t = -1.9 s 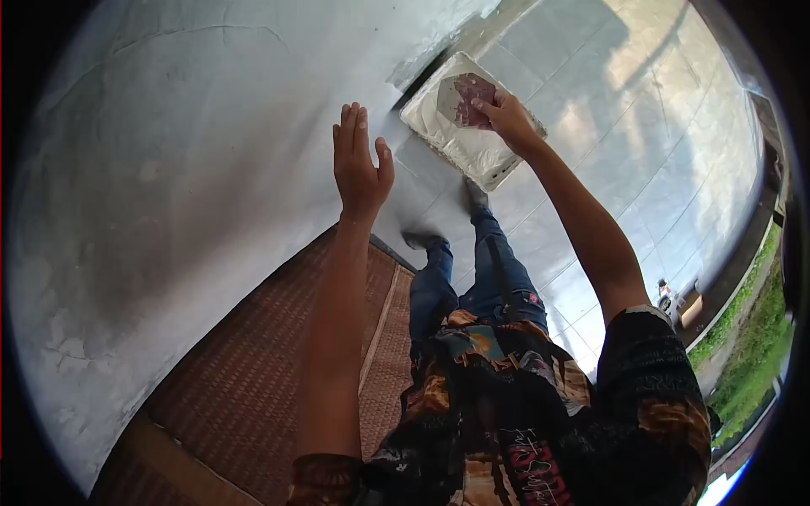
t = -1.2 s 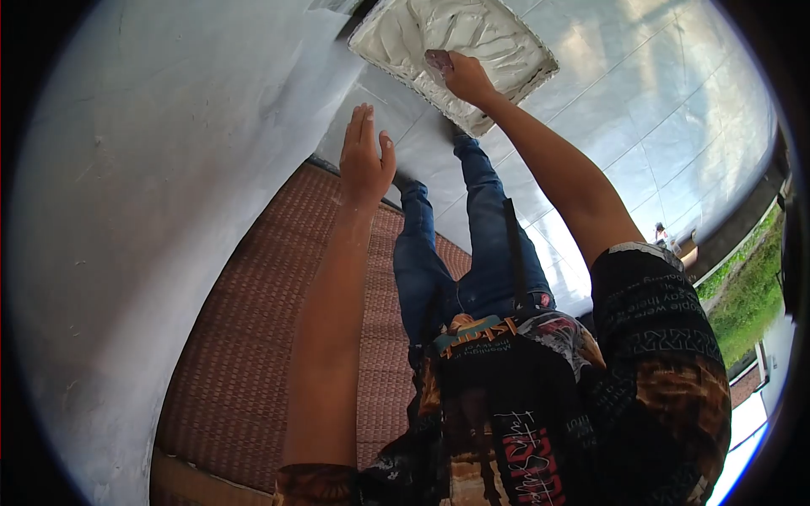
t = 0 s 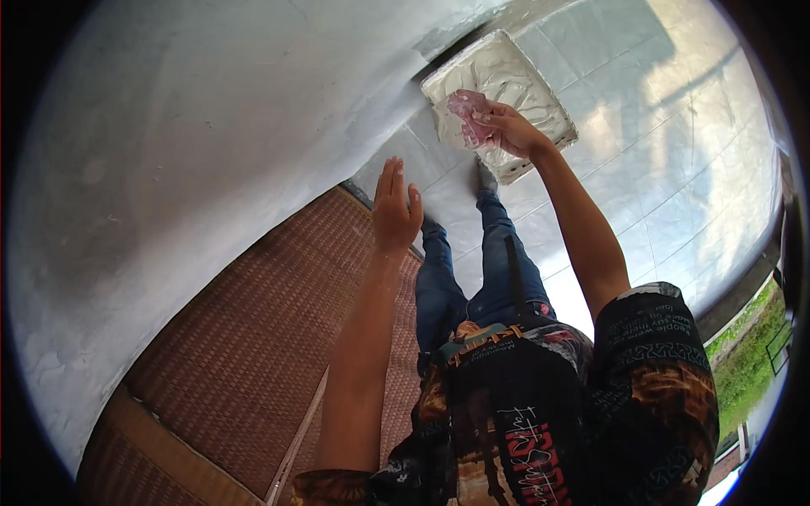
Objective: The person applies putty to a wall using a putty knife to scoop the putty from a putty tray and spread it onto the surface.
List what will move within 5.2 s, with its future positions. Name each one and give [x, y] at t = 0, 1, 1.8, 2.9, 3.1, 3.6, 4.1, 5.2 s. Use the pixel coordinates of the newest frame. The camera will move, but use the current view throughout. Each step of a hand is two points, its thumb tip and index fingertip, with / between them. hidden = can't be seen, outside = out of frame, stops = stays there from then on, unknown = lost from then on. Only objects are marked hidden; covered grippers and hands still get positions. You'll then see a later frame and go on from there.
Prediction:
left hand: [412, 186]/[400, 161] [130, 479]/[109, 489] unknown

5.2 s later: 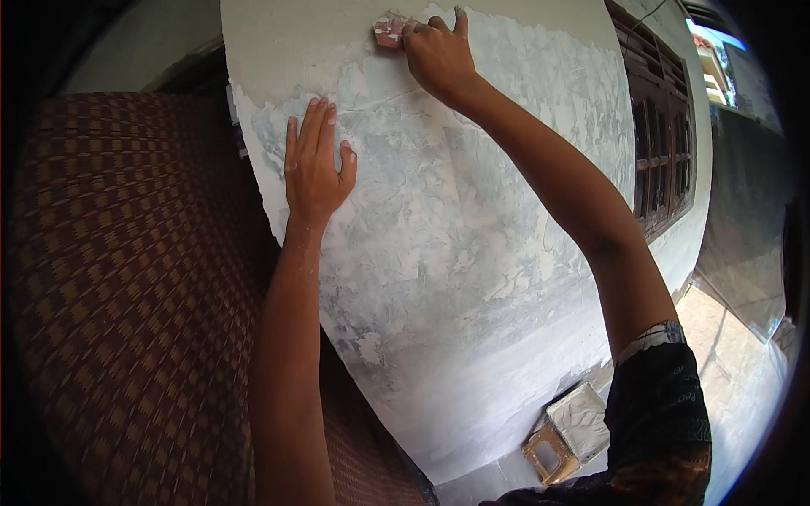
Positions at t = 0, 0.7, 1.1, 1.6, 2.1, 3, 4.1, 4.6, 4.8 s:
red plastic putty knife: [394, 32] [351, 80] [361, 84] [369, 98] [377, 94] [365, 99] [370, 40] [355, 96] [374, 13]
left hand: [340, 144]/[333, 109] [332, 150]/[324, 114] [332, 149]/[324, 116] [331, 150]/[323, 117] [332, 151]/[324, 117] [332, 152]/[324, 119] [331, 153]/[322, 119] stops
right hand: [419, 41]/[416, 40] [377, 90]/[375, 86] [389, 94]/[382, 89] [395, 101]/[382, 88] [404, 103]/[391, 84] [393, 110]/[387, 101] [400, 57]/[394, 45] [387, 100]/[377, 88] [397, 23]/[392, 18]

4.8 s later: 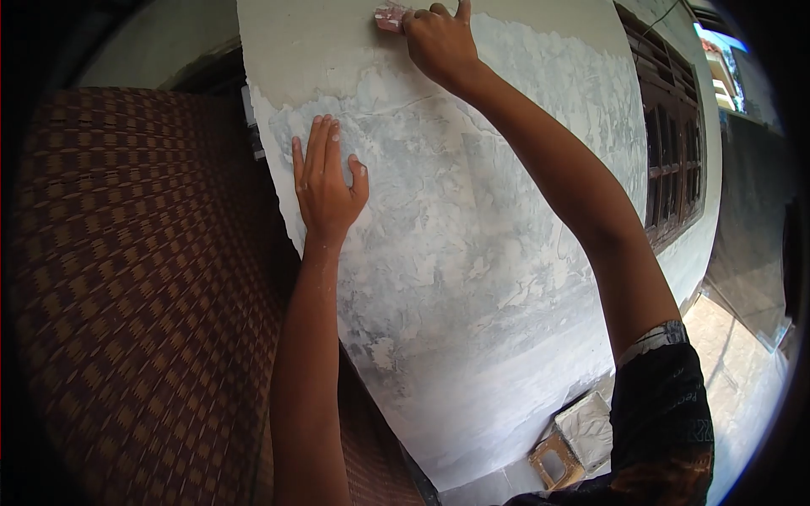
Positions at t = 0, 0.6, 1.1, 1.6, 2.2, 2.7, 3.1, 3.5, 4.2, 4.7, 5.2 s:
red plastic putty knife: [392, 18] [378, 37] [366, 46] [383, 18] [406, 57] [389, 83] [413, 66] [420, 38] [536, 205] [607, 270] [625, 352]
left hand: [348, 159]/[336, 125] [346, 164]/[333, 130] [344, 170]/[331, 136] [343, 169]/[330, 135] [344, 169]/[330, 134] [347, 169]/[334, 135] [348, 169]/[334, 135] [347, 169]/[334, 135] [395, 185]/[383, 152] [566, 250]/[566, 222] [608, 354]/[606, 338]
right hand: [415, 28]/[410, 23] [404, 52]/[395, 40] [392, 63]/[386, 55] [410, 32]/[406, 29] [432, 71]/[421, 56] [418, 92]/[409, 82] [437, 82]/[434, 74] [442, 58]/[435, 51] [543, 216]/[536, 217] [614, 275]/[607, 279] [629, 352]/[624, 355]

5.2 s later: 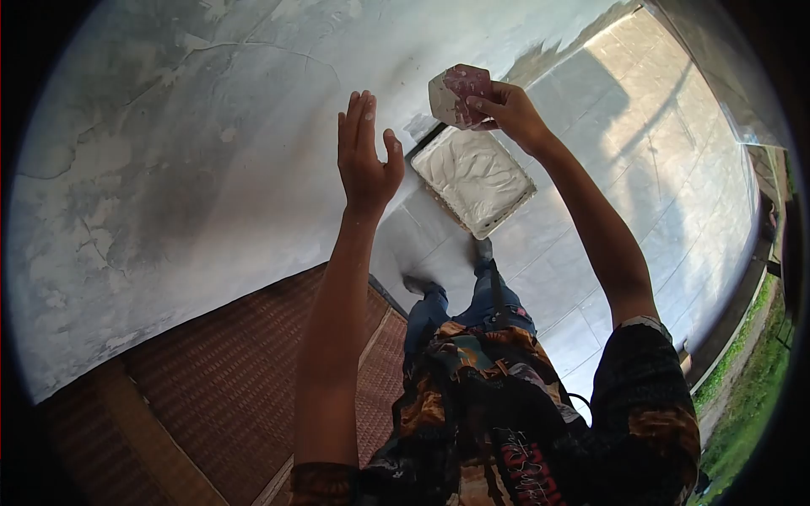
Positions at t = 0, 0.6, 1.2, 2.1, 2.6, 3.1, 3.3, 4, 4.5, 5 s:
red plastic putty knife: [461, 96] [473, 178] [444, 158] [433, 164] [450, 157] [352, 102] [196, 152] hidden hidden hidden
left hand: [387, 131]/[373, 96] [428, 195]/[421, 178] [420, 204]/[412, 190] [418, 213]/[409, 199] [396, 196]/[386, 180] [252, 203]/[220, 169] [137, 283]/[91, 265] unknown
right hand: [468, 99]/[463, 99] [475, 183]/[477, 184] [446, 165]/[448, 165] [437, 166]/[439, 162] [455, 160]/[448, 159] [372, 107]/[359, 98] [218, 159]/[201, 138] unknown

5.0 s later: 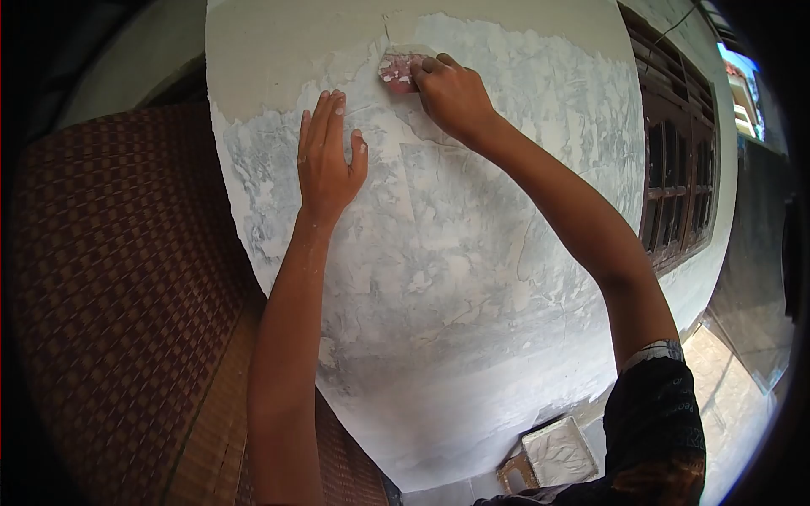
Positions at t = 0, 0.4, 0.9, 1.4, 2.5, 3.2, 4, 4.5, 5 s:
red plastic putty knife: [402, 70] [390, 54] [373, 86] [361, 103] [368, 32] [403, 60] [395, 22] [387, 21] [373, 29]
left hand: [352, 134]/[345, 98] [336, 132]/[329, 95] [324, 138]/[317, 101] unknown
right hand: [424, 77]/[419, 69] [412, 67]/[409, 61] [395, 99]/[393, 92] [383, 107]/[382, 101] [391, 46]/[388, 38] [423, 77]/[420, 66] [417, 35]/[417, 32] [408, 33]/[410, 30] [394, 48]/[395, 45]

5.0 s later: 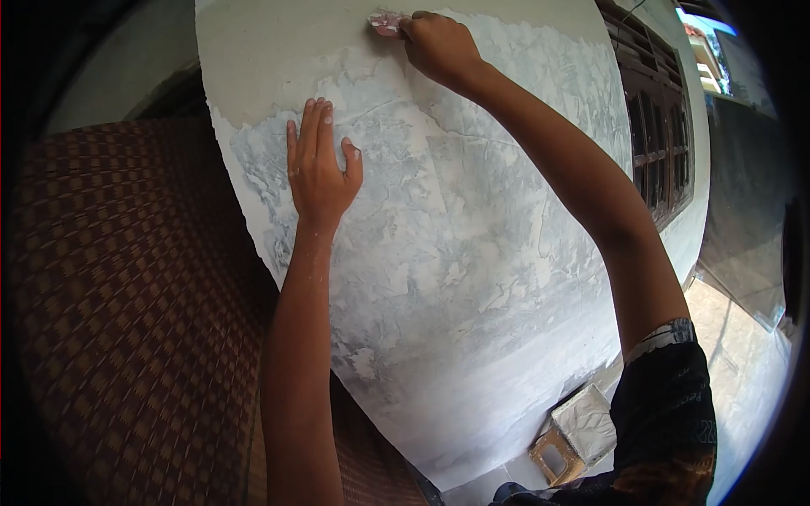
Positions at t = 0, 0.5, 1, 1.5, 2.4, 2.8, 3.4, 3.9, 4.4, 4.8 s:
red plastic putty knife: [387, 23] [384, 44] [402, 32] [402, 51] [381, 66] [377, 34] [382, 83] [385, 96] [395, 99] [400, 83]
right hand: [411, 42]/[410, 39] [411, 60]/[405, 50] [425, 46]/[424, 42] [424, 68]/[423, 63] [410, 81]/[407, 73] [407, 43]/[401, 36] [408, 94]/[401, 86] [416, 104]/[403, 95] [424, 111]/[409, 95] [429, 89]/[420, 76]

